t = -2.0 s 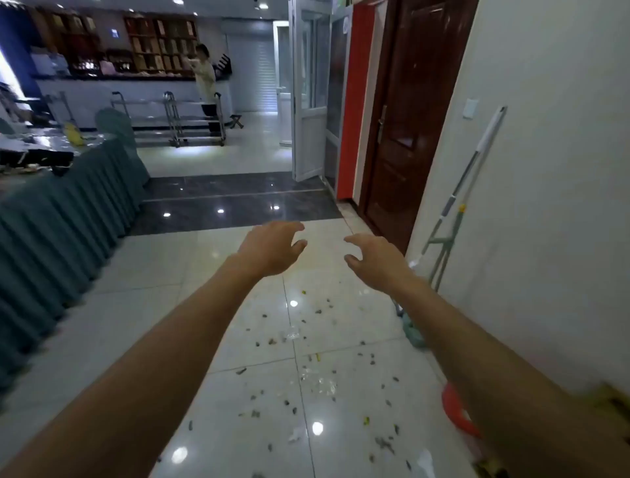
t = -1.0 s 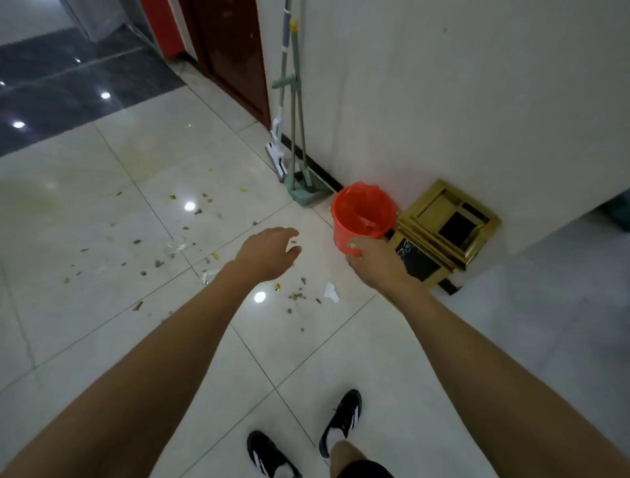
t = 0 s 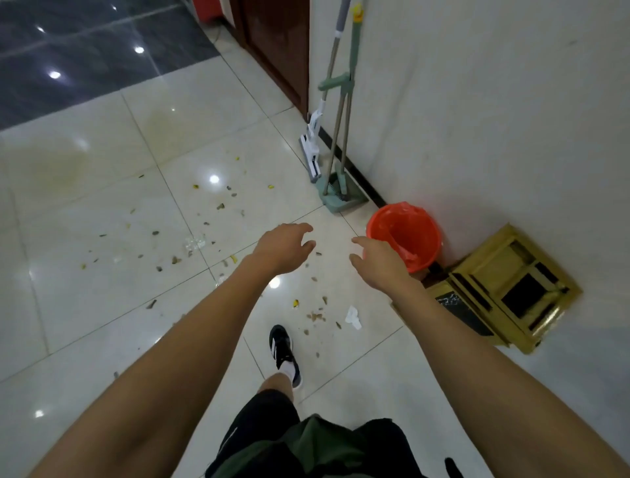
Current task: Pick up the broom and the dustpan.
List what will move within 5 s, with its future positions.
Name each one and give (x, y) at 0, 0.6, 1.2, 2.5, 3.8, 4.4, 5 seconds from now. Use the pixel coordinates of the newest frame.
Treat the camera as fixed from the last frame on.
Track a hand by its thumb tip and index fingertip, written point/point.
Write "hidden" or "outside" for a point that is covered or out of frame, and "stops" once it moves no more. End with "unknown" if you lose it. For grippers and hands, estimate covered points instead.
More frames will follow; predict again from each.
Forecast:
green broom with yellow-tipped handle: (348, 123) (348, 123) (348, 123) (350, 131) (287, 175) (302, 251) (268, 322)
green long-handled dustpan: (341, 194) (341, 194) (341, 194) (338, 199) (300, 225) (303, 268) (250, 301)
left hand: (314, 239)/(310, 225) (284, 153)/(284, 147) (330, 86)/(323, 72) (354, 93)/(347, 93) (273, 160)/(266, 165) (296, 261)/(292, 263) (276, 360)/(274, 347)
right hand: (352, 255)/(354, 238) (333, 169)/(337, 159) (362, 97)/(362, 97) (359, 74)/(356, 64) (270, 134)/(262, 128) (316, 229)/(314, 247) (277, 357)/(279, 368)

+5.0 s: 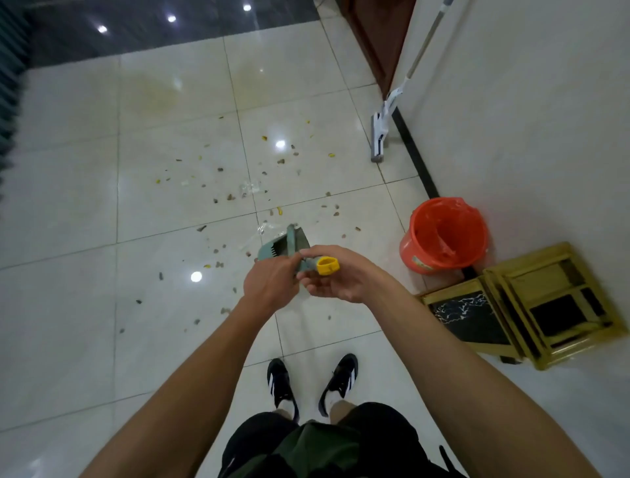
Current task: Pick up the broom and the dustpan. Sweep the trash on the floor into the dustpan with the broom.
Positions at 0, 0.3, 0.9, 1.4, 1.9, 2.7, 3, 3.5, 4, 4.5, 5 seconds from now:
green broom with yellow-tipped handle: (296, 253) (259, 261) (238, 245) (241, 237) (262, 217) (270, 217) (276, 222) (278, 225) (254, 236) (190, 272) (94, 310)
green long-handled dustpan: (283, 248) (258, 253) (244, 231) (235, 227) (238, 262) (261, 287) (263, 273) (270, 274) (249, 287) (177, 330) (79, 365)
left hand: (296, 275)/(297, 264) (266, 282)/(266, 276) (255, 272)/(256, 261) (253, 274)/(250, 256) (228, 279)/(228, 271) (234, 298)/(236, 303) (241, 300)/(240, 303) (249, 296)/(249, 307) (227, 312)/(227, 318) (144, 362)/(147, 372) (44, 409)/(48, 419)
right hand: (300, 255)/(299, 266) (271, 280)/(273, 277) (257, 280)/(257, 278) (246, 285)/(248, 268) (265, 287)/(280, 255) (316, 313)/(312, 305) (322, 312)/(321, 307) (325, 307)/(325, 304) (311, 310)/(311, 306) (258, 334)/(258, 334) (163, 350)/(168, 337)

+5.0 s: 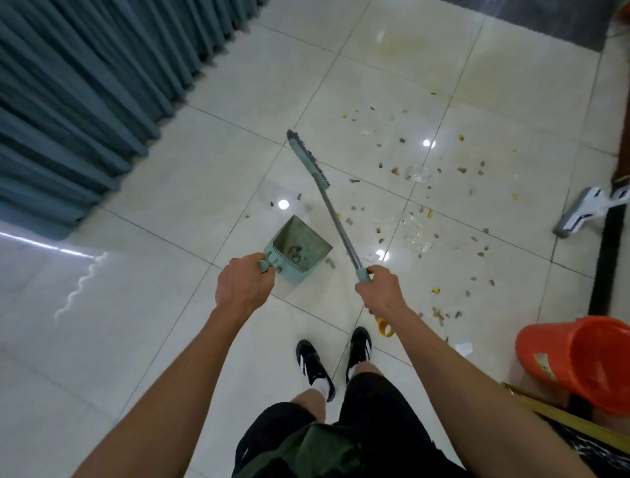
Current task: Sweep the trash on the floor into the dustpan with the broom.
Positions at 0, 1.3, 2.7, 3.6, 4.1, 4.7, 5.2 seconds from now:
green broom with yellow-tipped handle: (334, 215) (205, 192) (360, 220) (296, 256) (357, 255) (393, 226) (314, 175)
green long-handled dustpan: (296, 248) (162, 209) (301, 221) (240, 269) (300, 258) (334, 232) (270, 174)
scattered scraps of trash: (408, 197) (408, 197) (413, 188) (391, 201) (412, 201) (425, 196) (398, 183)
left hand: (267, 266)/(264, 275) (145, 231)/(146, 234) (278, 235)/(276, 234) (222, 294)/(220, 298) (287, 274)/(284, 276) (315, 241)/(312, 239) (253, 183)/(252, 184)
right hand: (360, 287)/(363, 276) (236, 231)/(241, 223) (398, 269)/(395, 276) (342, 291)/(343, 298) (411, 298)/(412, 300) (437, 282)/(436, 286) (339, 217)/(338, 223)

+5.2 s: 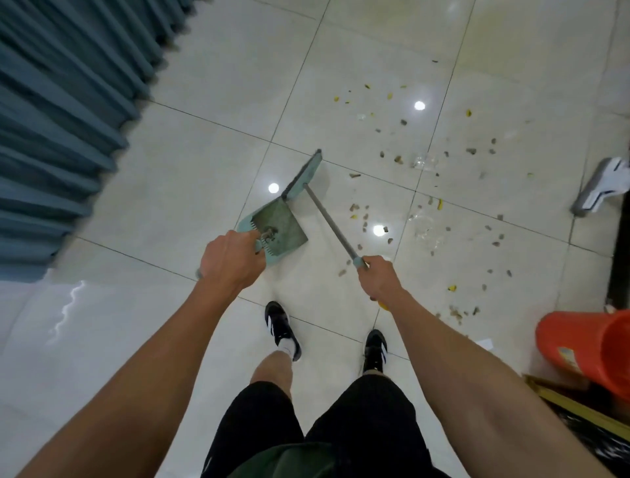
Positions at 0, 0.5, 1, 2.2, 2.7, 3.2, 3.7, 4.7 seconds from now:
green broom with yellow-tipped handle: (324, 212) (310, 185) (379, 234) (343, 176) (356, 110) (337, 25) outside (398, 114)
green long-handled dustpan: (275, 231) (261, 184) (308, 197) (269, 102) (291, 55) outside outside (364, 21)
scattered scraps of trash: (418, 192) (418, 192) (425, 195) (404, 167) (422, 198) (422, 198) (422, 198) (429, 119)
left hand: (255, 247)/(253, 244) (246, 200)/(244, 199) (289, 209)/(286, 210) (249, 109)/(255, 113) (267, 55)/(267, 58) outside outside (345, 9)/(345, 16)
right hand: (360, 263)/(358, 267) (333, 237)/(333, 239) (408, 304)/(405, 304) (347, 237)/(344, 237) (359, 177)/(359, 178) (352, 87)/(343, 89) (329, 46)/(322, 47) (382, 167)/(383, 173)

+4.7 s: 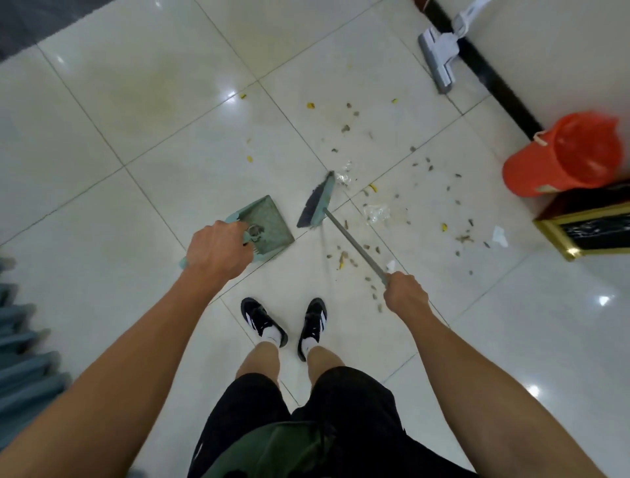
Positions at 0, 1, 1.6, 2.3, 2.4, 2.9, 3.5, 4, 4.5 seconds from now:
green broom with yellow-tipped handle: (344, 231) (241, 237) (253, 244) (335, 226) (329, 213) (246, 147) (209, 112) (261, 131) (334, 167)
green long-handled dustpan: (262, 228) (136, 272) (173, 273) (264, 233) (260, 227) (168, 168) (137, 111) (185, 113) (255, 126)
scattered scraps of trash: (369, 212) (341, 215) (341, 215) (372, 214) (366, 203) (366, 203) (366, 203) (366, 203) (366, 198)
left hand: (241, 241)/(241, 240) (119, 306)/(119, 302) (146, 293)/(147, 294) (228, 242)/(228, 245) (223, 236)/(221, 239) (132, 167)/(131, 173) (105, 115)/(107, 119) (164, 113)/(161, 115) (234, 119)/(229, 121)
right hand: (392, 288)/(392, 286) (314, 281)/(305, 279) (316, 287)/(313, 282) (380, 286)/(374, 281) (377, 277)/(368, 274) (298, 203)/(290, 204) (247, 154)/(246, 161) (298, 182)/(299, 185) (360, 226)/(359, 224)

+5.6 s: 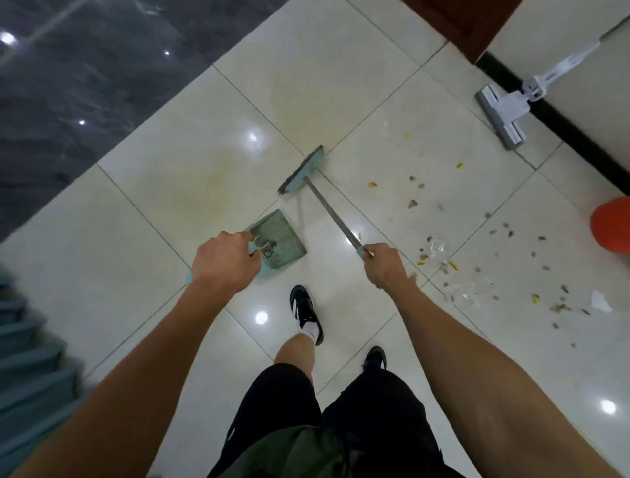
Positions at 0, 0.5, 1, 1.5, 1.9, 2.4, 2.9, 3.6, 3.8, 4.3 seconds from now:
green broom with yellow-tipped handle: (324, 202) (325, 202) (406, 275) (488, 345) (475, 308) (451, 291) (449, 235) (421, 168) (430, 184) (447, 279)
green long-handled dustpan: (275, 242) (276, 226) (342, 273) (424, 336) (420, 312) (374, 249) (387, 218) (383, 172) (395, 181) (391, 230)
scattered scraps of trash: (453, 271) (453, 271) (453, 271) (482, 310) (516, 335) (468, 287) (461, 275) stops
left hand: (251, 250)/(247, 246) (251, 231)/(246, 228) (323, 275)/(317, 271) (407, 323)/(396, 324) (394, 300)/(388, 298) (361, 244)/(356, 242) (365, 213)/(360, 211) (359, 171)/(352, 171) (375, 177)/(369, 175) (379, 223)/(372, 218)
right hand: (366, 251)/(363, 257) (366, 250)/(363, 253) (453, 339)/(449, 334) (516, 425)/(507, 416) (499, 397)/(486, 386) (469, 383)/(464, 374) (463, 320)/(453, 315) (442, 231)/(436, 228) (448, 249)/(442, 243) (458, 354)/(457, 350)

